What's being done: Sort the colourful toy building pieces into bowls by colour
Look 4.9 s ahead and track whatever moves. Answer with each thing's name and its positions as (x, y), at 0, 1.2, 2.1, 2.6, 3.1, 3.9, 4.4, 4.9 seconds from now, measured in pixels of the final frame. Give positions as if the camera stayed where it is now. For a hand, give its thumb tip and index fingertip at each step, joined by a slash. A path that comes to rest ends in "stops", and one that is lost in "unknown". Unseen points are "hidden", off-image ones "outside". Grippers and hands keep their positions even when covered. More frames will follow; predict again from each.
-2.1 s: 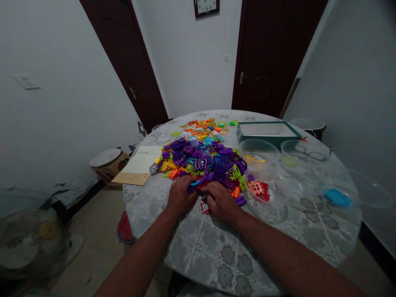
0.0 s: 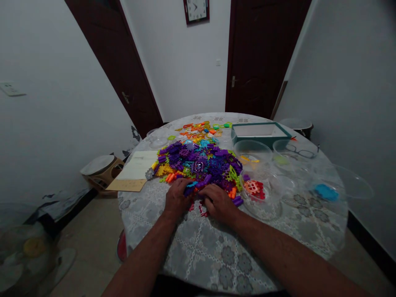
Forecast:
light blue toothed frame piece: (192, 185) (192, 185) (191, 186) (191, 185) (191, 185) (187, 184) (185, 185) (182, 182)
left hand: (192, 190)/(193, 182) (193, 190)/(193, 183) (191, 191)/(193, 184) (192, 191)/(193, 184) (193, 190)/(193, 183) (190, 188)/(189, 182) (189, 189)/(188, 182) (184, 186)/(184, 180)
right hand: (207, 199)/(198, 198) (206, 199)/(198, 197) (206, 199)/(197, 197) (206, 199)/(197, 198) (206, 199)/(197, 197) (207, 191)/(206, 181) (212, 180)/(209, 177) (208, 178)/(206, 176)

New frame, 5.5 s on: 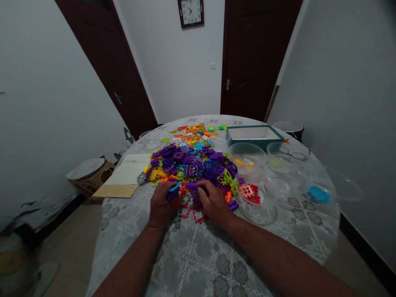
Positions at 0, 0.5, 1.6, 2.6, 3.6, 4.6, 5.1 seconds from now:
light blue toothed frame piece: (175, 187) (166, 183) hidden hidden hidden hidden hidden
orange square frame piece: hidden hidden (198, 171) (263, 170) (274, 177) (246, 192) (246, 192)
orange toothed frame piece: hidden hidden (202, 187) (199, 184) (200, 188) (222, 213) (253, 189)
dark purple gear piece: (171, 196) (165, 192) (186, 175) (189, 176) stops
left hand: (178, 191)/(177, 185) (173, 187)/(172, 181) (198, 176)/(200, 175) (199, 175)/(196, 177) (201, 176)/(196, 177) (200, 176)/(195, 179) (202, 177)/(198, 177)
right hand: (199, 190)/(195, 188) (199, 193)/(194, 191) (211, 161)/(208, 155) (266, 168)/(266, 166) (278, 175)/(279, 172) (223, 226)/(224, 226) (257, 205)/(255, 203)

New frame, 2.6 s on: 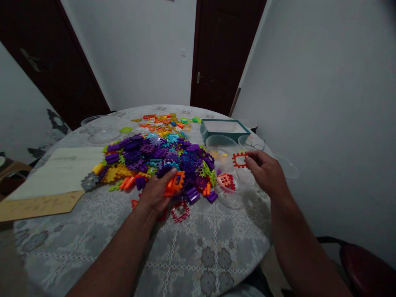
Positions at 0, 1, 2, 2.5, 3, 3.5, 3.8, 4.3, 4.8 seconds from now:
light blue toothed frame piece: hidden hidden hidden hidden hidden hidden (193, 182) (197, 181) (220, 166)
orange square frame piece: (241, 160) (247, 166) (228, 182) (228, 182) hidden hidden hidden hidden hidden
orange toothed frame piece: (178, 181) (179, 184) (202, 207) (237, 178) (229, 181) stops
dark purple gear piece: (166, 172) (167, 173) (165, 174) (170, 173) (175, 175) (178, 179) (186, 189) (185, 182) (181, 174)
bunch of orange connectors: (170, 189) (171, 188) (171, 189) (173, 188) (176, 192) (175, 194) (180, 199) (179, 195) (174, 190)
left hand: (180, 170)/(175, 173) (181, 171)/(175, 173) (181, 171)/(174, 175) (183, 172)/(177, 172) (186, 175)/(180, 177) (177, 170)/(180, 183) (185, 174)/(189, 192) (185, 172)/(182, 179) (181, 170)/(176, 178)
right hand: (245, 158)/(243, 156) (252, 163)/(251, 161) (206, 221)/(205, 220) (242, 193)/(240, 191) (246, 173)/(242, 173) (206, 184)/(199, 173) (194, 184)/(188, 176) (200, 178)/(198, 173) (228, 166)/(226, 158)

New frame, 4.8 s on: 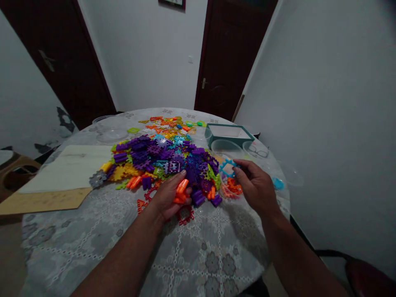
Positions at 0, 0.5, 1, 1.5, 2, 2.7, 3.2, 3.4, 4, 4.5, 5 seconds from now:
light blue toothed frame piece: (228, 169) (285, 163) (283, 171) (281, 184) (281, 184) (281, 184) (281, 184) (281, 184) hidden hidden hidden
dark purple gear piece: (191, 175) (192, 176) (195, 180) (209, 185) (238, 146) (235, 136) stops
orange tube connector: hidden hidden hidden hidden (187, 186) (197, 184) (202, 190) (203, 190) (220, 168) (252, 152) (253, 164)
orange ridged connector: hidden hidden hidden hidden (183, 196) (185, 198) (192, 203) (192, 202) (189, 197) (187, 197) (189, 189)
bunch of orange connectors: (181, 191) (185, 195) (186, 201) (188, 204) (180, 200) (183, 202) (187, 207) (188, 206) (184, 201) (184, 201) (185, 195)
left hand: (189, 171)/(183, 180) (198, 182)/(188, 180) (201, 188)/(193, 187) (205, 194)/(203, 193) (188, 185)/(195, 180) (199, 185)/(199, 180) (205, 189)/(207, 187) (205, 188)/(206, 188) (201, 183)/(200, 184) (198, 183)/(197, 185) (183, 167)/(195, 177)
right hand: (235, 170)/(233, 162) (290, 163)/(287, 160) (248, 179)/(242, 170) (218, 183)/(213, 176) (243, 145)/(241, 143) (208, 189)/(198, 177) (210, 194)/(203, 191) (209, 193)/(204, 191) (227, 168)/(222, 167) (258, 152)/(255, 152) (252, 167)/(248, 165)

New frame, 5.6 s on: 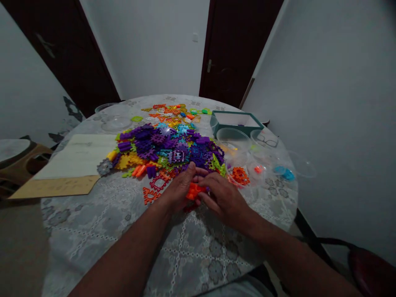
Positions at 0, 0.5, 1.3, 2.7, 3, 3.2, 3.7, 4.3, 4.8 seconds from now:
orange ridged connector: (196, 190) (271, 159) (266, 171) stops
bunch of orange connectors: (191, 195) (190, 182) (203, 192) (270, 173) stops
handful of purple and red pieces: hidden hidden hidden hidden hidden hidden (181, 186) (184, 186) (189, 185)
left hand: (195, 163)/(207, 174) (190, 179)/(201, 168) (213, 194)/(215, 175) (159, 171)/(150, 165) (179, 206)/(162, 178) (184, 208)/(170, 176) (181, 199)/(173, 172) (178, 175)/(159, 165) (196, 174)/(185, 171)
right hand: (200, 195)/(195, 188) (273, 162)/(272, 157) (217, 208)/(206, 199) (229, 195)/(221, 183) (209, 195)/(201, 177) (206, 192)/(202, 172) (200, 192)/(195, 172) (201, 191)/(193, 172) (201, 192)/(193, 175)

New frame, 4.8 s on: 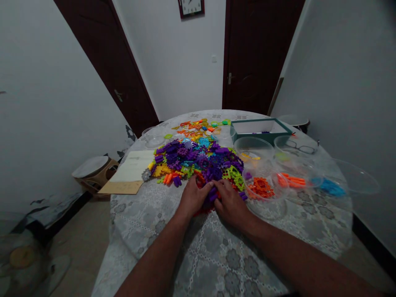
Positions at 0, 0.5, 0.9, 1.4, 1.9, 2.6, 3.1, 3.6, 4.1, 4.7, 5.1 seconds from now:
handful of purple and red pieces: (207, 191) (208, 192) (204, 192) (199, 184) (186, 182) (182, 182) (183, 182) (183, 181) (184, 183) (189, 181) (191, 182)
small purple block: hidden hidden hidden hidden (205, 173) (210, 171) (212, 168) (241, 140) (262, 132) stops
orange triangular piece: hidden hidden hidden hidden hidden (187, 175) (187, 175) (187, 175) (187, 175) (203, 173) (261, 160)
left hand: (212, 182)/(203, 179) (215, 184)/(206, 177) (207, 183)/(201, 172) (198, 179)/(194, 169) (187, 178)/(188, 172) (183, 174)/(181, 168) (182, 174)/(179, 168) (184, 174)/(180, 170) (185, 175)/(182, 170) (190, 176)/(187, 170) (191, 177)/(189, 171)
right hand: (218, 199)/(210, 182) (218, 200)/(209, 180) (214, 200)/(203, 181) (208, 197)/(194, 181) (195, 181)/(193, 170) (204, 174)/(203, 168) (204, 170)/(206, 171) (238, 142)/(242, 143) (223, 150)/(220, 148) (211, 178)/(206, 176) (270, 169)/(264, 164)

